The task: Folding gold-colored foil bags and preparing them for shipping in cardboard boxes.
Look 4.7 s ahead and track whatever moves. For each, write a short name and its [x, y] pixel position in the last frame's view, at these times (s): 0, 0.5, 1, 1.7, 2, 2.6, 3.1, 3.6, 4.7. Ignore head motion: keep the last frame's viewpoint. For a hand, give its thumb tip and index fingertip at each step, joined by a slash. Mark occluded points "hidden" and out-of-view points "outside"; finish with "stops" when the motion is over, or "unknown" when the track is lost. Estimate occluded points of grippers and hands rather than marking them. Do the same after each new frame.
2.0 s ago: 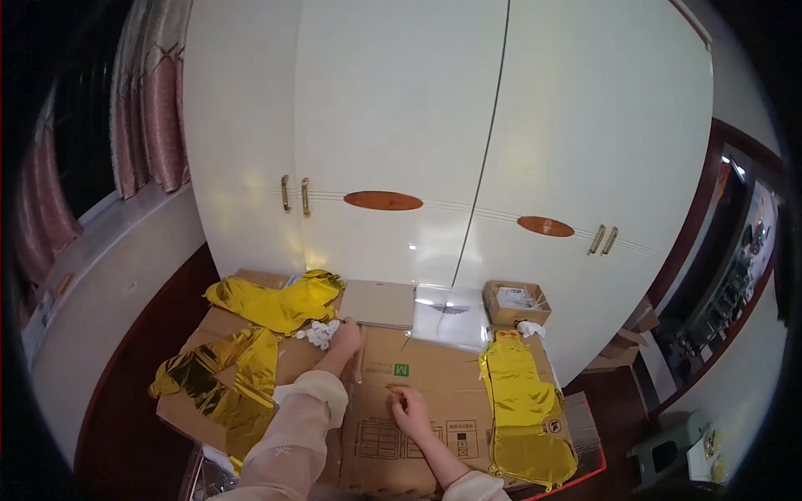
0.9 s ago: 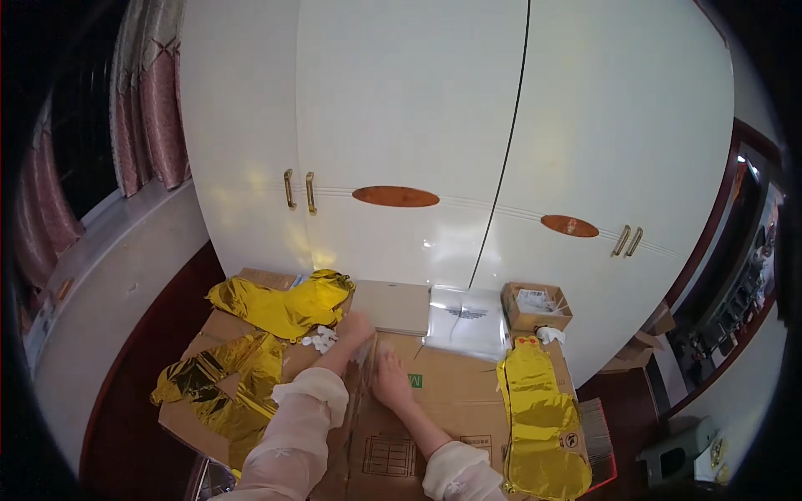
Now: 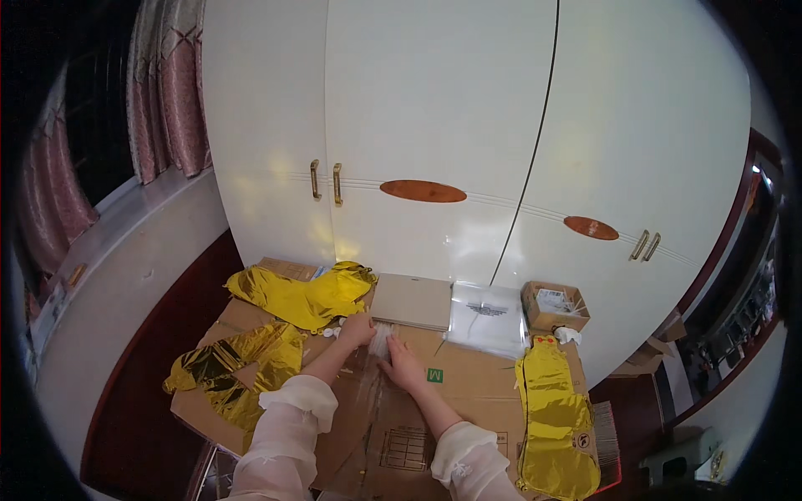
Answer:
gold foil letter A balloon: [248, 362] [248, 362] [248, 362] [248, 362] [248, 362] [248, 362] [252, 387] [251, 387] [236, 363]
left hand: [374, 330]/[369, 330] [372, 338]/[370, 334] [370, 353]/[368, 346] [402, 434]/[407, 425] outside outside [265, 446]/[262, 433] [259, 438]/[255, 426] [193, 383]/[194, 382]
right hand: [377, 363]/[389, 335] [380, 357]/[389, 334] [383, 361]/[393, 336] [381, 358]/[394, 330] [384, 354]/[395, 327] [359, 357]/[371, 326] [286, 444]/[279, 422] [274, 425]/[273, 416] [283, 395]/[286, 370]

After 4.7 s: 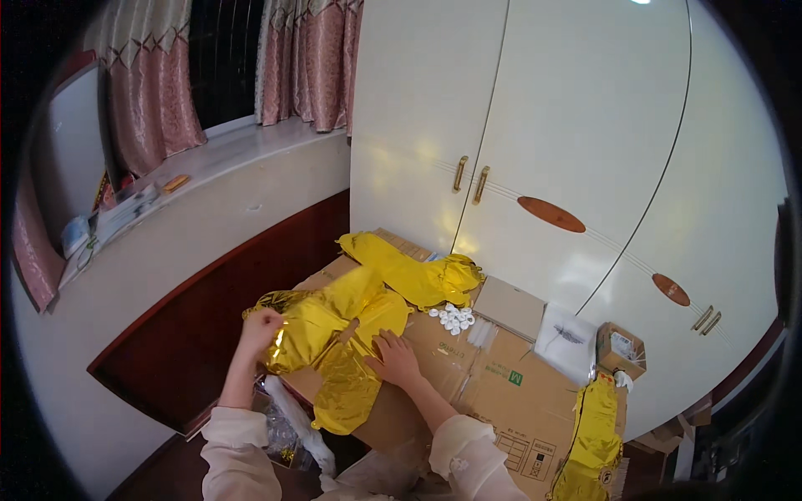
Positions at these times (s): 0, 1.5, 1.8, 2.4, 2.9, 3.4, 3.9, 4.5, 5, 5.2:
gold foil letter A balloon: [326, 316] [132, 292] [367, 345] [524, 403] [545, 417] [516, 411] [520, 401] [533, 391] [549, 402] [548, 404]
left hand: [279, 321]/[279, 320] [141, 298]/[144, 286] [412, 420]/[411, 413] [506, 492]/[499, 485] [507, 415]/[510, 392] [453, 439]/[463, 405] [454, 402]/[455, 388] [469, 354]/[477, 347] [462, 410]/[480, 383] [442, 427]/[459, 393]
right hand: [368, 357]/[378, 336] [365, 354]/[374, 330] [436, 378]/[426, 362] [504, 454]/[524, 427] [561, 433]/[559, 431] [536, 417]/[549, 401] [498, 429]/[509, 407] [495, 445]/[508, 422] [494, 463]/[505, 440] [524, 465]/[539, 440]

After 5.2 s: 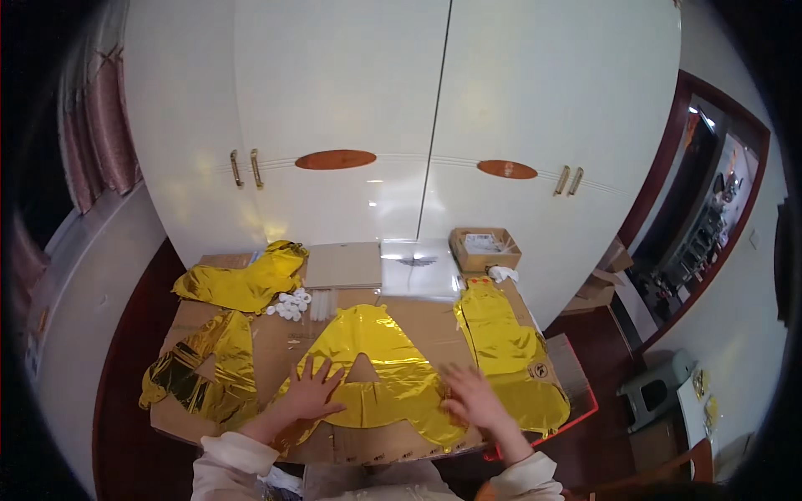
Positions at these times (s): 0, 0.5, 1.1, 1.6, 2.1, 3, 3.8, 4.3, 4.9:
gold foil letter A balloon: [363, 362] [314, 391] stops
gold foil letter L balloon: [505, 356] [506, 351] [518, 342] [511, 342] [433, 373] [386, 381] [393, 386] stops
left hand: [345, 408]/[341, 369] [357, 417]/[362, 379] [499, 378]/[498, 364] [492, 334]/[495, 314] [392, 315]/[415, 328] [344, 349]/[340, 331] [387, 399]/[385, 363] unknown
right hand: [443, 405]/[442, 376] [497, 401]/[500, 386] [531, 380]/[529, 382] [538, 414]/[538, 410] [425, 441]/[417, 429] [362, 444]/[359, 428] [444, 408]/[442, 393] stops

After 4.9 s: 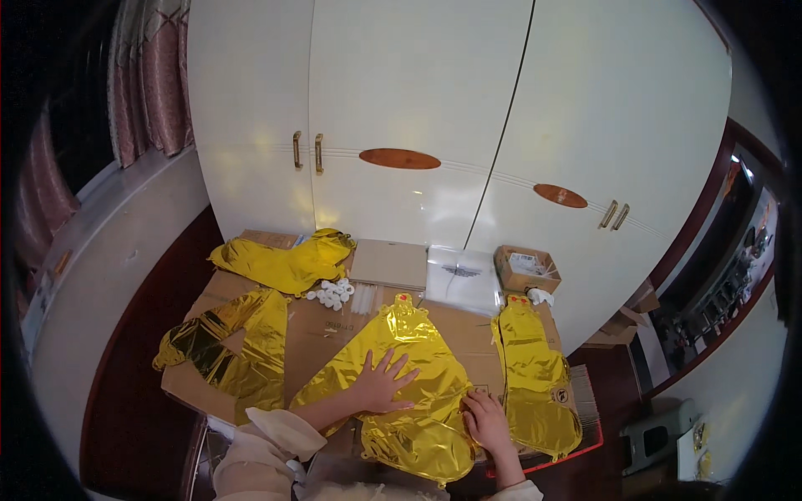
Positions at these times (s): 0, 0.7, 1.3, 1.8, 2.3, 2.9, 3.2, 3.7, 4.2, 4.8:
gold foil letter L balloon: [419, 392] [405, 387] [379, 320] stops
left hand: [411, 406]/[415, 370] [383, 331]/[388, 318] [374, 301]/[376, 301] [365, 298]/[375, 291] [302, 288]/[305, 273] [282, 297]/[282, 289] [281, 297]/[281, 289] [283, 298]/[282, 286] [282, 296]/[278, 281] [278, 275]/[278, 275]
right hand: [466, 414]/[467, 398] [423, 405]/[418, 386] [411, 411]/[406, 394] [411, 406]/[402, 389] [402, 305]/[404, 299] [388, 295]/[398, 290] [375, 287]/[385, 290] [307, 295]/[312, 283] [299, 289]/[303, 287] [300, 288]/[299, 283]

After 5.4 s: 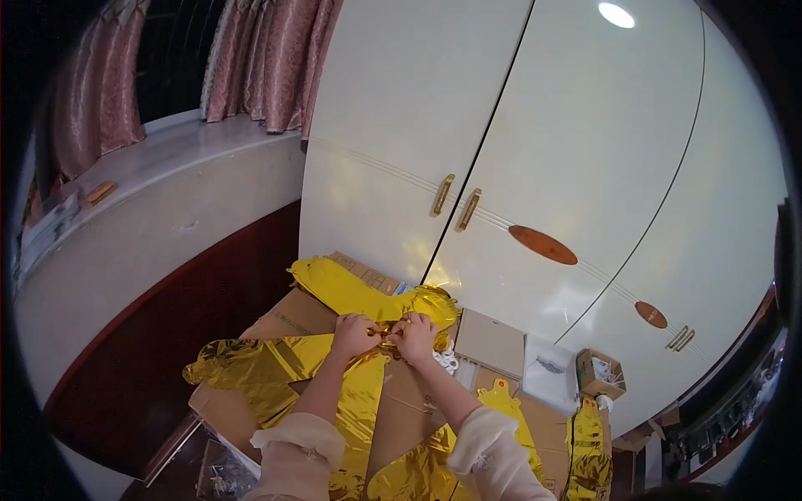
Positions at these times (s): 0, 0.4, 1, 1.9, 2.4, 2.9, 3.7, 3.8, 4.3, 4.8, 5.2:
gold foil letter balloon with red tab: [380, 309] [377, 308] [384, 310] [338, 261] [249, 181] [282, 451] [331, 495] outside [557, 413] [547, 467] [517, 483]
left hand: [376, 334]/[375, 332] [375, 327]/[373, 326] [373, 322]/[369, 322] [295, 200]/[297, 194] [206, 67]/[216, 56] [212, 450]/[212, 447] [301, 449]/[296, 440] [350, 432]/[341, 423] [538, 362]/[528, 350] [479, 485]/[489, 482] outside
right hand: [389, 338]/[394, 333] [382, 350]/[383, 341] [395, 334]/[405, 327] [376, 334]/[394, 307] [370, 346]/[373, 324] [357, 338]/[361, 336] [412, 417]/[394, 366] [471, 488]/[441, 408] [591, 426]/[592, 417] outside outside

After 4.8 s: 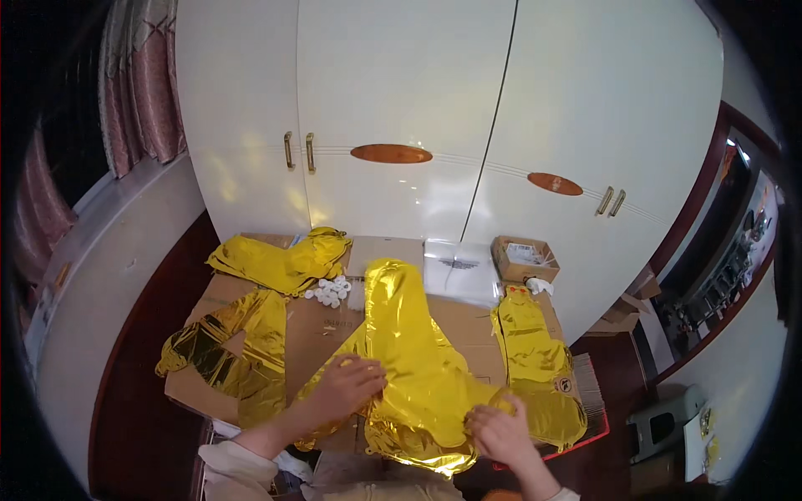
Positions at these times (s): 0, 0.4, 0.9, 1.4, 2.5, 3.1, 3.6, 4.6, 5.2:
gold foil letter balloon with red tab: [416, 357] [420, 385] [418, 383] [416, 384] [417, 382] [413, 383] [420, 388] stops
left hand: [374, 388]/[382, 384] [378, 421]/[383, 414] [378, 422]/[384, 414] [375, 423]/[380, 416] [371, 428]/[371, 410] [390, 414]/[386, 391] [415, 386]/[414, 349] [412, 392]/[397, 366] [411, 394]/[403, 354]
right hand: [473, 429]/[472, 426] [459, 452]/[460, 449] [454, 461]/[455, 457] [453, 462]/[453, 458] [449, 471]/[447, 468] [440, 433]/[438, 418] [451, 366]/[457, 343] [437, 382]/[431, 366] [428, 391]/[428, 350]

